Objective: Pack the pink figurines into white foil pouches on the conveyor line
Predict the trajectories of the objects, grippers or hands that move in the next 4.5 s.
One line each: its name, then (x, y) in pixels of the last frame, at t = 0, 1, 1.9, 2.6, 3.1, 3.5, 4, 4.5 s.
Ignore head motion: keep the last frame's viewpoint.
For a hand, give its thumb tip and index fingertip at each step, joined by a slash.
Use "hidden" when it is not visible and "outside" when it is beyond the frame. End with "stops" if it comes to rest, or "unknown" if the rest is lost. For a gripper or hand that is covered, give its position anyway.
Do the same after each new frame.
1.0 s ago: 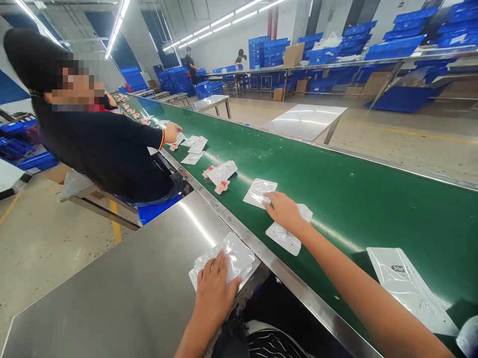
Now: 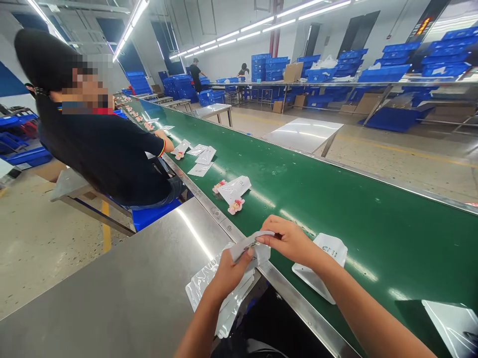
white foil pouch: (250, 248) (266, 263) (355, 328) (374, 281) (437, 306) stops
pink figurine: (236, 206) (271, 239) hidden hidden hidden hidden hidden hidden
pink figurine: (219, 186) (219, 186) (219, 186) (219, 186) (219, 186) (219, 186) (219, 186) (313, 266)
white foil pouch: (199, 169) (199, 169) (199, 169) (199, 169) (237, 192) (267, 237) (269, 263) (287, 266)
left hand: (250, 251)/(255, 243) (266, 258)/(261, 253) (301, 290)/(291, 277) (232, 236)/(228, 226) (236, 201)/(231, 193) (252, 236)/(248, 236) (250, 239)/(252, 233) (284, 266)/(272, 262)
right hand: (261, 238)/(259, 238) (269, 221)/(277, 233) (298, 255)/(301, 269) (354, 244)/(358, 258) (338, 232)/(336, 224) (267, 236)/(254, 225) (265, 240)/(260, 244) (301, 247)/(305, 252)

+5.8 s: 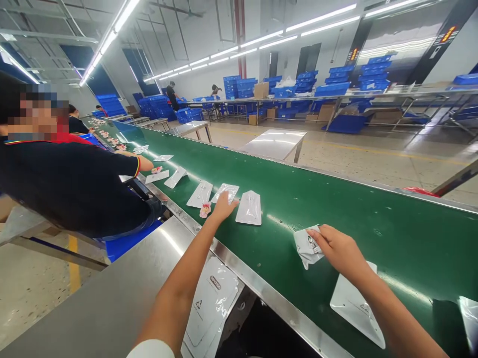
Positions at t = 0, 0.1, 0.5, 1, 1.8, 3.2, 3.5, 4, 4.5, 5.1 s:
white foil pouch: (308, 246) (308, 246) (315, 262) (315, 262) (315, 262) hidden hidden hidden hidden hidden
white foil pouch: (226, 192) (228, 192) (239, 197) (242, 266) (219, 249) (275, 242) (282, 240) (290, 242) stops
pink figurine: (205, 210) (205, 210) (205, 210) (205, 210) (230, 225) hidden hidden hidden hidden hidden
white foil pouch: (157, 176) (157, 176) (157, 176) (157, 176) (157, 176) (157, 176) (157, 176) (157, 176) (186, 197) (191, 207)
left hand: (237, 200)/(228, 190) (237, 201)/(227, 191) (236, 204)/(235, 208) (224, 246)/(237, 239) (230, 253)/(228, 253) (237, 319)/(237, 279) (212, 323)/(229, 300) (200, 253)/(202, 236) (179, 204)/(172, 205) (190, 218)/(192, 206)
right hand: (311, 229)/(329, 245) (316, 228)/(331, 244) (305, 223)/(302, 218) (251, 245)/(246, 248) (235, 212)/(237, 218) (290, 221)/(296, 231) (297, 218)/(299, 220) (305, 215)/(308, 210) (312, 216)/(313, 210) (254, 228)/(254, 210)

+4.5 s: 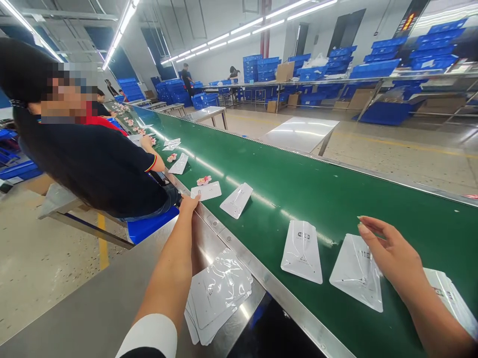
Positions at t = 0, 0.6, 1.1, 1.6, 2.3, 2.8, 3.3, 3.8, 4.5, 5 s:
white foil pouch: (223, 286) (223, 286) (223, 286) (223, 286) (223, 286) (223, 286) (223, 286) (222, 282) (228, 270) (205, 225)
white foil pouch: (207, 191) (227, 212) (228, 246) (201, 223) (213, 227) (263, 279) (292, 246) (298, 245) stops
pink figurine: (204, 180) (204, 180) (204, 180) (204, 180) (221, 212) hidden hidden hidden hidden hidden
left hand: (197, 195)/(190, 196) (212, 216)/(214, 203) (235, 239)/(244, 226) (208, 217)/(211, 219) (227, 230)/(225, 225) (271, 250)/(267, 246) (238, 249)/(235, 228) (223, 265)/(216, 264) (228, 275)/(231, 259) (205, 219)/(210, 218)
right hand: (362, 228)/(361, 221) (292, 239)/(292, 217) (245, 228)/(245, 232) (227, 188)/(229, 193) (229, 202)/(234, 209) (260, 248)/(259, 257) (296, 225)/(306, 238) (290, 210)/(294, 205) (234, 255)/(236, 258) (236, 204)/(235, 208)

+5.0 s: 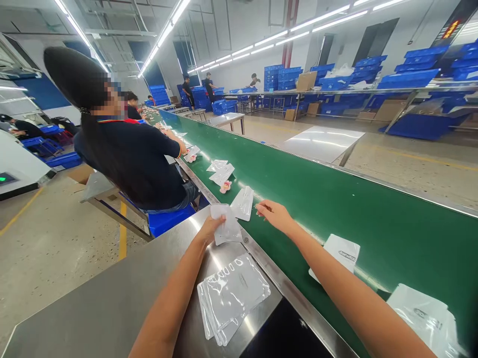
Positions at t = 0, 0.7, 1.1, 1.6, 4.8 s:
white foil pouch: (225, 224) (224, 225) (227, 228) (247, 238) hidden
pink figurine: (226, 186) (230, 192) (225, 201) hidden hidden
white foil pouch: (217, 165) (217, 165) (217, 165) (217, 165) outside
left hand: (228, 217)/(231, 218) (225, 216)/(228, 217) (229, 218)/(231, 216) (258, 231)/(256, 227) (340, 307)/(364, 309)
right hand: (257, 207)/(256, 211) (230, 185)/(232, 187) (230, 192)/(233, 200) (249, 216)/(250, 230) outside

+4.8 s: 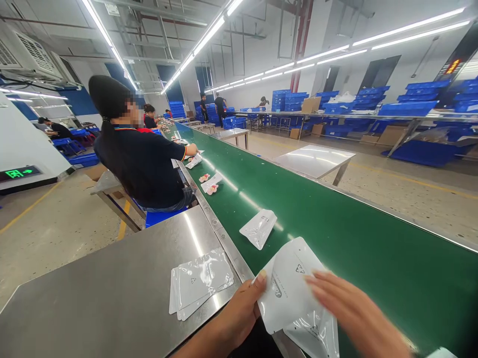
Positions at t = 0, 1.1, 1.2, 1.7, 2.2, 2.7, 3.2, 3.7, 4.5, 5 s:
white foil pouch: (290, 283) (240, 269) (231, 274) (199, 236) (197, 233) (216, 249) (232, 263) (280, 253) (270, 250) (270, 250)
pink figurine: (212, 189) (212, 189) (212, 189) (212, 189) (218, 206) (214, 228) hidden hidden hidden hidden
white foil pouch: (205, 275) (205, 275) (205, 275) (205, 275) (205, 275) (205, 275) (205, 275) (208, 277) (210, 266) (215, 262)
pink figurine: (204, 178) (204, 178) (204, 178) (204, 178) (204, 178) (204, 178) (204, 178) (204, 178) (204, 178) (233, 219)
left hand: (264, 273)/(285, 279) (240, 264)/(253, 262) (237, 273)/(253, 267) (207, 239)/(214, 237) (220, 246)/(227, 251) (240, 262)/(243, 258) (261, 282)/(258, 281) (213, 263)/(210, 244) (208, 255)/(202, 231) (214, 249)/(218, 252)
right hand: outside/(309, 303) (261, 280)/(256, 278) (258, 281)/(253, 279) (235, 221)/(233, 223) (225, 201)/(227, 206) (234, 228)/(240, 237) (244, 293)/(257, 293) (291, 240)/(299, 253) (215, 246)/(215, 251) (239, 210)/(241, 217)

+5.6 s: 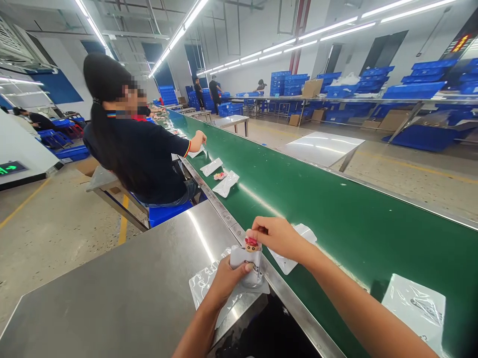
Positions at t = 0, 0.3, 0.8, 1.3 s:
white foil pouch: (248, 267) (251, 267) (271, 233) (296, 227)
left hand: (253, 264)/(252, 260) (268, 271)/(266, 263) (223, 255)/(218, 244) (217, 251)/(219, 248)
right hand: (250, 232)/(256, 240) (249, 255)/(252, 269) (273, 216)/(281, 228) (275, 216)/(275, 212)

